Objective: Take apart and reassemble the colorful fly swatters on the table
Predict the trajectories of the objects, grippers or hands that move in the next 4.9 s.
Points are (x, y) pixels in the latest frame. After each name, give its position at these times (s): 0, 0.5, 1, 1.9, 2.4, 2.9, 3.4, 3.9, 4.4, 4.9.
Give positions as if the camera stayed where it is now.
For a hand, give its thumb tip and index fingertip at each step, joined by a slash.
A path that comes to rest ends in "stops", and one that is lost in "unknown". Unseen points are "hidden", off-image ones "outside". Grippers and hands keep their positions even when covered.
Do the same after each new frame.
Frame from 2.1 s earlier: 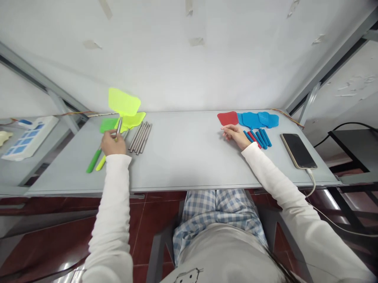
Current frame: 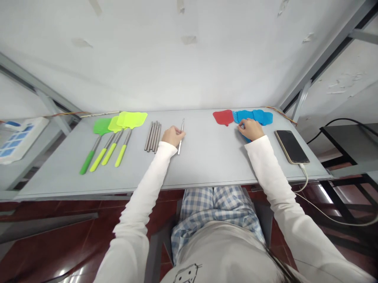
metal rod: (181, 137) (203, 127) (203, 127) (198, 125) (201, 126) (197, 123) (195, 112) (207, 127) (201, 125) (199, 125)
red handle grip: (248, 136) (249, 136) (241, 133) (225, 125) (221, 129) (211, 136) (190, 139) (184, 130) (179, 126) (177, 126)
red swatter head: (223, 117) (223, 117) (223, 117) (223, 117) (223, 117) (222, 117) (217, 129) (218, 134) (229, 120) (229, 120)
left hand: (184, 134)/(181, 134) (200, 125)/(199, 127) (199, 125)/(198, 126) (196, 125)/(193, 125) (201, 125)/(199, 125) (205, 122)/(205, 127) (195, 116)/(201, 122) (203, 129)/(205, 125) (199, 127)/(201, 124) (197, 127)/(199, 124)
right hand: (240, 126)/(240, 126) (246, 133)/(247, 132) (243, 130)/(246, 130) (224, 126)/(221, 125) (219, 129)/(216, 128) (220, 123)/(216, 125) (213, 133)/(218, 121) (212, 142)/(218, 124) (229, 117)/(230, 115) (230, 116)/(231, 115)

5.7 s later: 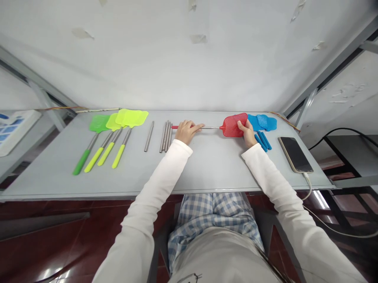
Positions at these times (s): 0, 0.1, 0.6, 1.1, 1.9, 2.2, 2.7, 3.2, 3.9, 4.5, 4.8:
metal rod: (204, 128) (204, 128) (203, 128) (206, 132) (202, 135) (201, 137) (129, 134) (137, 136) stops
metal rod: (149, 136) (149, 136) (149, 136) (149, 136) (149, 136) (149, 136) (149, 136) (151, 135) (195, 122) (203, 124) (203, 125)
red handle grip: (181, 127) (181, 128) (180, 129) (182, 136) (179, 138) (177, 141) (153, 147) (129, 153) stops
red swatter head: (234, 125) (235, 125) (234, 125) (235, 126) (233, 131) (232, 129) (134, 115) (146, 119) stops
blue handle grip: hidden hidden hidden hidden hidden hidden (250, 138) (249, 141) (227, 127) stops
left hand: (201, 129)/(204, 126) (201, 129)/(204, 126) (201, 130)/(204, 125) (203, 134)/(207, 130) (204, 136)/(206, 133) (202, 137)/(203, 133) (128, 142)/(127, 135) (152, 138)/(150, 133) (198, 122)/(193, 121) (206, 124)/(201, 123) (207, 125)/(202, 124)
right hand: (238, 120)/(237, 119) (239, 120)/(237, 119) (239, 122)/(236, 120) (238, 123)/(235, 120) (234, 129)/(233, 124) (234, 129)/(233, 122) (245, 138)/(242, 135) (251, 141)/(251, 139) (228, 131)/(225, 128) (232, 130)/(227, 128) (234, 128)/(229, 126)

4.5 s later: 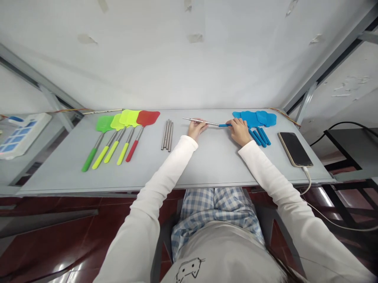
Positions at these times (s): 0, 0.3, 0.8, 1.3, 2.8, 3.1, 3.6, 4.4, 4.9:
metal rod: (202, 121) (202, 122) (201, 122) (201, 122) (201, 108) (216, 125) stops
blue handle grip: (227, 125) (229, 124) (228, 123) (227, 124) (197, 132) hidden hidden hidden hidden
blue swatter head: (249, 119) (249, 119) (249, 119) (249, 119) (249, 118) (247, 114) (239, 112) stops
left hand: (205, 122)/(201, 121) (207, 122)/(202, 121) (204, 123)/(201, 121) (205, 123)/(201, 121) (202, 114)/(203, 118) (212, 130)/(211, 127) (211, 133)/(213, 130) (210, 131)/(211, 128) (210, 130)/(212, 126)
right hand: (231, 126)/(226, 125) (233, 125)/(228, 123) (231, 124)/(227, 122) (229, 125)/(225, 123) (244, 123)/(249, 120) (254, 112)/(253, 112) (237, 121)/(241, 120) (233, 121)/(241, 120) (230, 123)/(234, 122)

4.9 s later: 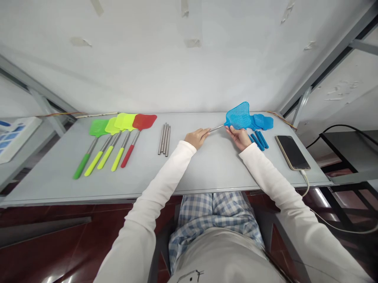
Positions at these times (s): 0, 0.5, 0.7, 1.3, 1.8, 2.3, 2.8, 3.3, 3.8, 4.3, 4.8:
metal rod: (213, 130) (211, 127) (205, 128) (207, 134) (195, 127) (140, 139) (144, 141) stops
metal rod: (168, 141) (168, 141) (168, 141) (168, 141) (168, 141) (168, 141) (168, 144) (182, 141) (204, 131) (197, 125) (197, 127)
blue handle grip: hidden hidden (180, 135) (182, 137) (169, 138) (150, 150) (134, 160) stops
blue swatter head: (238, 116) (239, 114) (233, 118) (235, 129) (222, 113) (147, 123) (153, 123) stops
blue handle grip: (254, 141) hidden hidden hidden hidden hidden (251, 140) (247, 143) (227, 132) (224, 130) (223, 131)
left hand: (208, 134)/(210, 129) (207, 131)/(208, 126) (203, 130)/(202, 128) (207, 136)/(205, 134) (190, 129)/(189, 128) (141, 146)/(142, 140) (163, 143)/(161, 137) (185, 142)/(183, 135) (204, 130)/(204, 127) (202, 126)/(197, 125) (202, 127)/(197, 125)
right hand: (228, 126)/(232, 126) (228, 125)/(229, 127) (241, 117)/(239, 115) (233, 123)/(234, 122) (240, 118)/(234, 119) (231, 128)/(228, 128) (248, 139)/(250, 135) (244, 142)/(246, 139) (225, 132)/(223, 131) (223, 131)/(219, 130) (223, 131)/(219, 130)

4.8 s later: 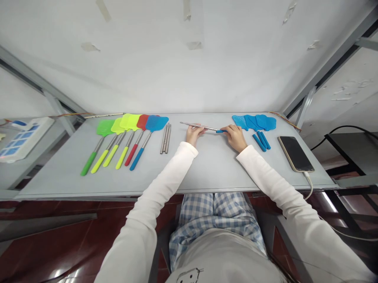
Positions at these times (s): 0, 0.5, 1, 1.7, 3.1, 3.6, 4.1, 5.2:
metal rod: (198, 127) (199, 126) (202, 127) (197, 113) (215, 129) (213, 127) (211, 129) (174, 121)
blue handle grip: (224, 131) (225, 131) (221, 132) (206, 137) (190, 134) (189, 134) (188, 135) (167, 138)
blue swatter head: (240, 121) (240, 121) (240, 121) (240, 121) (237, 118) (237, 118) (237, 119) (185, 97)
left hand: (203, 127)/(199, 126) (205, 128)/(200, 125) (209, 125)/(214, 128) (203, 126)/(204, 129) (208, 132)/(209, 130) (205, 131)/(207, 128) (204, 132)/(208, 128) (169, 132)/(170, 126)
right hand: (225, 131)/(220, 131) (224, 131)/(221, 130) (220, 134)/(217, 131) (233, 129)/(236, 123) (235, 125)/(238, 122) (233, 126)/(236, 122) (230, 128)/(233, 123) (226, 128)/(227, 128)

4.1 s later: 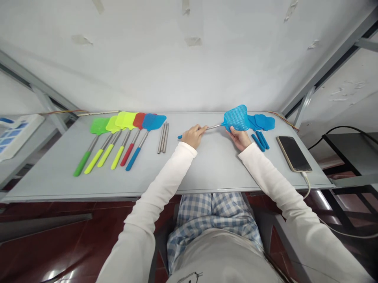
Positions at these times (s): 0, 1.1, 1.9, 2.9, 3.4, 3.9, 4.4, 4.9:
metal rod: (210, 128) (172, 119) (158, 136) stops
metal rod: (166, 138) (166, 138) (166, 138) (180, 134) (202, 124) (202, 129) stops
blue handle grip: (187, 134) (165, 137) hidden (151, 155) stops
blue swatter head: (236, 118) (183, 95) (164, 119) stops
blue handle grip: (258, 142) (258, 142) (258, 142) (246, 137) (236, 137) (230, 134) (227, 134) (224, 137)
left hand: (203, 131)/(207, 127) (167, 131)/(168, 124) (159, 143)/(157, 136) (181, 136)/(178, 133) (204, 126)/(203, 128) (208, 131)/(203, 129) (209, 131)/(204, 129) (216, 136)/(213, 134)
right hand: (229, 127)/(233, 123) (226, 128)/(226, 127) (227, 129)/(227, 129) (236, 136)/(237, 132) (230, 137)/(229, 130) (225, 134)/(222, 132) (223, 134)/(219, 132) (219, 136)/(218, 131)

